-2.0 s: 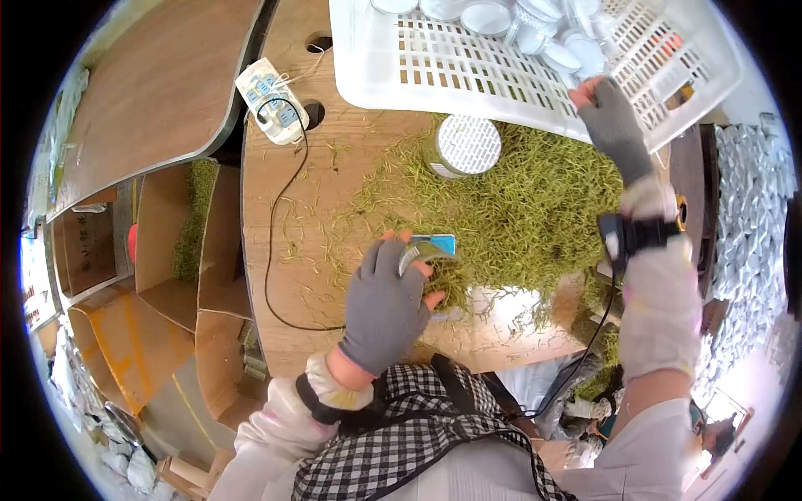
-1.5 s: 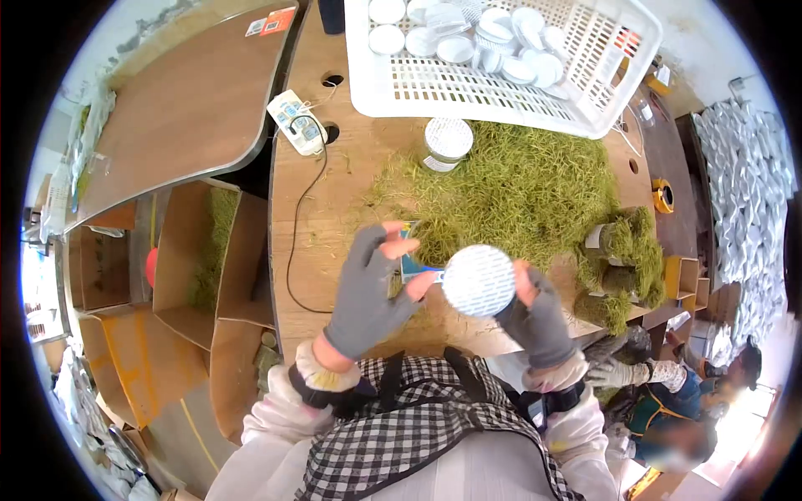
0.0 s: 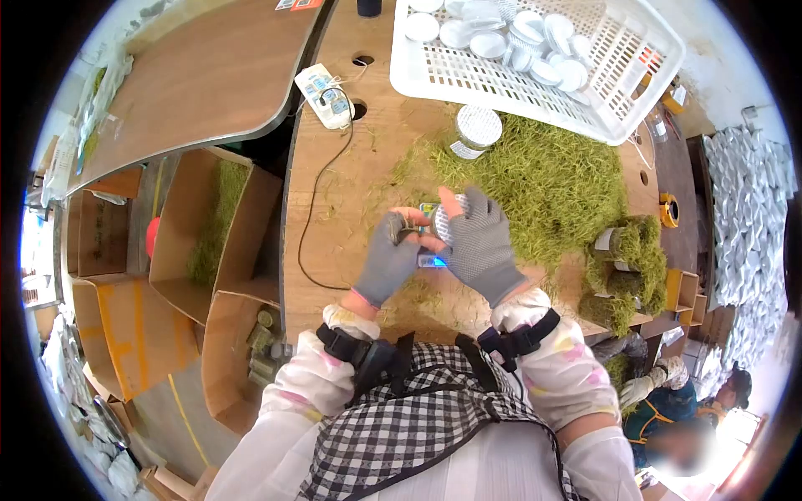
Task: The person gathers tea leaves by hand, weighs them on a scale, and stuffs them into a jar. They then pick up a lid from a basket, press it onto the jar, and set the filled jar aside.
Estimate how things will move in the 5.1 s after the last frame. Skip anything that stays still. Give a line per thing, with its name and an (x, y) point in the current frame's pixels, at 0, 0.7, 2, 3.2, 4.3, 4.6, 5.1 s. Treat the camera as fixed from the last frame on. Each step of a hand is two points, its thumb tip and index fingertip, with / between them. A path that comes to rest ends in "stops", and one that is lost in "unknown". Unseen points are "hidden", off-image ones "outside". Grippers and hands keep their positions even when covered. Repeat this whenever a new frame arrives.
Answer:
clear labeled jar of tea leaves: (416, 228) (436, 241) (461, 290) (434, 287) hidden hidden hidden
round white lid: (445, 222) (489, 233) (510, 283) (478, 271) hidden hidden hidden
clear labeled jar of tea leaves: (604, 311) (604, 311) (604, 311) (604, 311) (604, 311) (604, 311) (606, 281)
left hand: (422, 233)/(422, 217) (426, 225)/(420, 204) (442, 268)/(424, 252) (434, 308)/(392, 255) (296, 370)/(280, 350) (386, 320)/(363, 295) (375, 324)/(354, 301)
right hand: (430, 236)/(450, 191) (478, 227)/(486, 182) (514, 300)/(522, 263) (489, 285)/(495, 274) (574, 334)/(595, 334) (602, 297)/(646, 302) (596, 283)/(637, 273)

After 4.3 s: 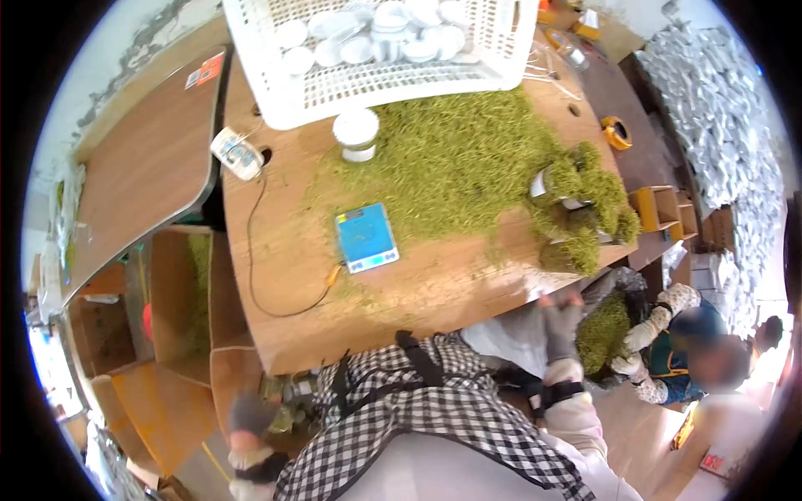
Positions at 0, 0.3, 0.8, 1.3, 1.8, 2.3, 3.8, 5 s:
clear labeled jar of tea leaves: (568, 254) (568, 254) (548, 224) (362, 223) (372, 222) (372, 222) (372, 222) (365, 225)
left hand: (276, 396)/(260, 382) (318, 327)/(295, 311) (318, 335)/(297, 320) (305, 320)/(289, 311) (293, 316)/(276, 309) (304, 313)/(285, 300) (298, 271)/(279, 247) (349, 244)/(335, 217)
right hand: (538, 289)/(562, 283) (554, 242)/(607, 230) (533, 230)/(579, 204) (351, 247)/(377, 173) (430, 283)/(434, 250) (426, 274)/(425, 254) (383, 288)/(361, 268) (363, 202)/(380, 186)

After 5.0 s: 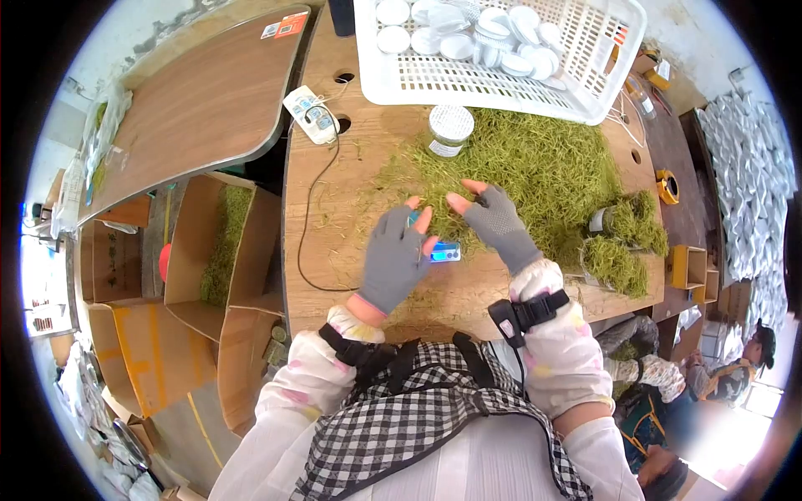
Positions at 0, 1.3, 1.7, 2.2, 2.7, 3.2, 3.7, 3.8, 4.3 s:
left hand: (433, 237)/(428, 207) (361, 266)/(345, 241) (404, 258)/(380, 216) (442, 232)/(434, 191) (439, 216)/(438, 198) (448, 238)/(446, 206) (446, 235)/(445, 208) stops
right hand: (451, 199)/(466, 187) (454, 283)/(445, 261) (502, 267)/(516, 234) (461, 235)/(469, 204) (459, 215)/(466, 208) (499, 143)/(494, 134) (514, 71)/(517, 67) (519, 71)/(521, 69) (519, 78)/(522, 70)

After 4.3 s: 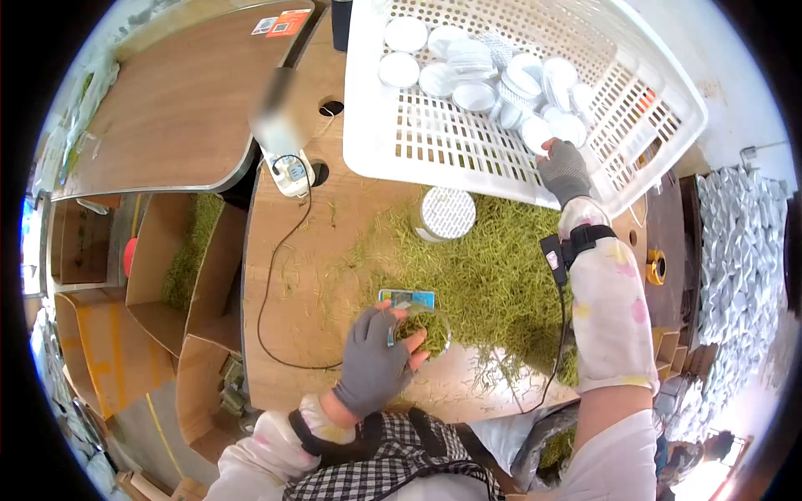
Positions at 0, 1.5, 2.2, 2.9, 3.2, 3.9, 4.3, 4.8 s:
clear labeled jar of tea leaves: (420, 332) (412, 329) (396, 334) (369, 354) (388, 370) (389, 431) (408, 419) (386, 393)
round white lid: (538, 135) (439, 333) (417, 339) (407, 363) (432, 380) (454, 445) (444, 423) (433, 397)
left hand: (417, 355)/(421, 332) (421, 355)/(419, 335) (393, 354)/(391, 341) (330, 331)/(353, 317) (337, 350)/(374, 339) (372, 468)/(316, 416) (392, 454)/(355, 419) (374, 423)/(332, 381)
right hand: (539, 155)/(545, 143) (436, 348)/(433, 306) (404, 346)/(414, 304) (373, 378)/(395, 331) (412, 389)/(431, 340) (470, 424)/(425, 364) (464, 381)/(417, 357) (442, 405)/(426, 408)

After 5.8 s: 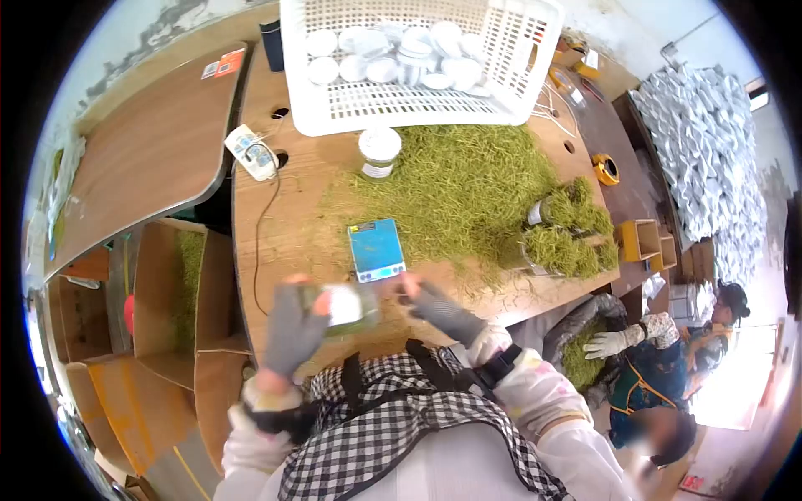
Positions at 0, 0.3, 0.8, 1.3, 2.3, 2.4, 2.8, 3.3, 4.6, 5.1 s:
clear labeled jar of tea leaves: (534, 248) (534, 248) (519, 248) (426, 243) (380, 231) (380, 231) (380, 231) (387, 225) (379, 232) (375, 227)
left hand: (319, 300)/(299, 283) (279, 394)/(258, 380) (359, 320)/(338, 282) (341, 272)/(308, 242) (321, 296)/(287, 265) (334, 287)/(301, 250) (378, 246)/(358, 201) (379, 237)/(375, 224) (376, 248)/(372, 223) (382, 253)/(370, 222)
right hand: (416, 276)/(410, 273) (515, 263)/(532, 258) (507, 249)/(536, 246) (415, 266)/(452, 226) (446, 282)/(450, 273) (443, 271)/(448, 257) (402, 240)/(411, 203) (396, 234)/(398, 224) (398, 240)/(389, 224) (452, 100)/(455, 88)

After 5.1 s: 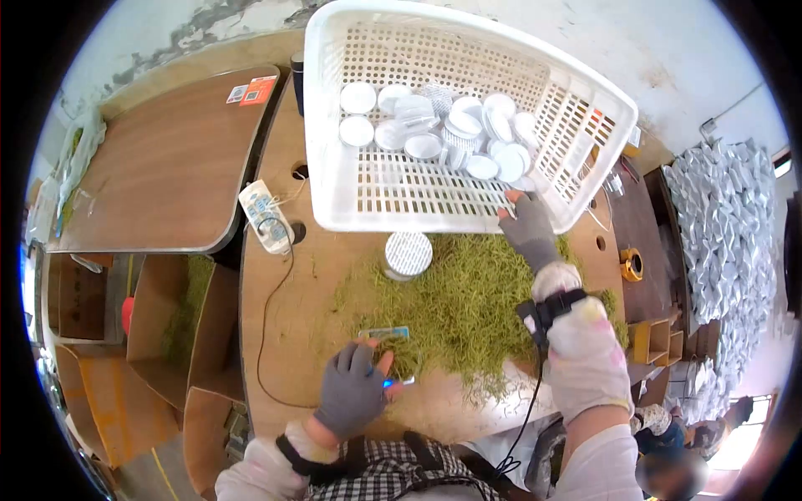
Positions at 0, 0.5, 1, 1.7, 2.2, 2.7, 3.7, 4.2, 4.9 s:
clear labeled jar of tea leaves: (392, 358) (387, 350) (383, 360) (391, 357) (396, 356) (398, 360) (349, 374) (352, 408) (373, 437)
round white lid: hidden (479, 173) (456, 346) (414, 416) (450, 357) (424, 339) (378, 363) (388, 404) (426, 432)
left hand: (395, 385)/(388, 353) (388, 371)/(382, 349) (389, 377)/(384, 357) (416, 408)/(419, 383) (394, 386)/(376, 332) (410, 375)/(408, 345) (352, 377)/(349, 357) (315, 376)/(338, 360) (357, 442)/(331, 405)
right hand: (498, 210)/(503, 193) (481, 180)/(482, 174) (484, 356)/(484, 348) (395, 427)/(406, 374) (454, 336)/(444, 340) (416, 340)/(417, 325) (368, 377)/(368, 337) (351, 428)/(373, 374) (412, 418)/(406, 387)

